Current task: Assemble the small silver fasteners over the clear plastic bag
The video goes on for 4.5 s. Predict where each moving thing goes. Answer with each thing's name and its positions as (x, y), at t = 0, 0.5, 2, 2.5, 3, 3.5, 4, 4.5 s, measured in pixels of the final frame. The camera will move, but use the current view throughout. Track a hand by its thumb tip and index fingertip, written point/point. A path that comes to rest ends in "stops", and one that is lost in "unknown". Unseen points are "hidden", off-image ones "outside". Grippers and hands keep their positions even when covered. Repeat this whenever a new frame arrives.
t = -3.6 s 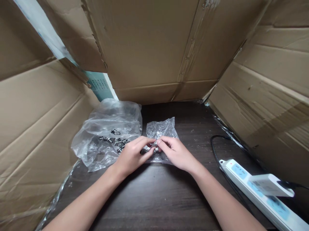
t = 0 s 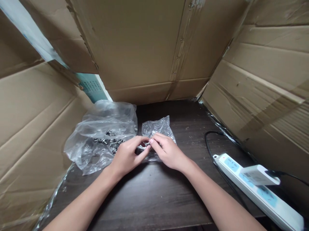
right hand: (150, 140)/(153, 149) (151, 139)/(156, 151) (156, 138)/(154, 143) (156, 141)/(151, 141) (153, 146)/(149, 143) (154, 146)/(149, 145) (154, 146)/(149, 145) (154, 145)/(148, 143)

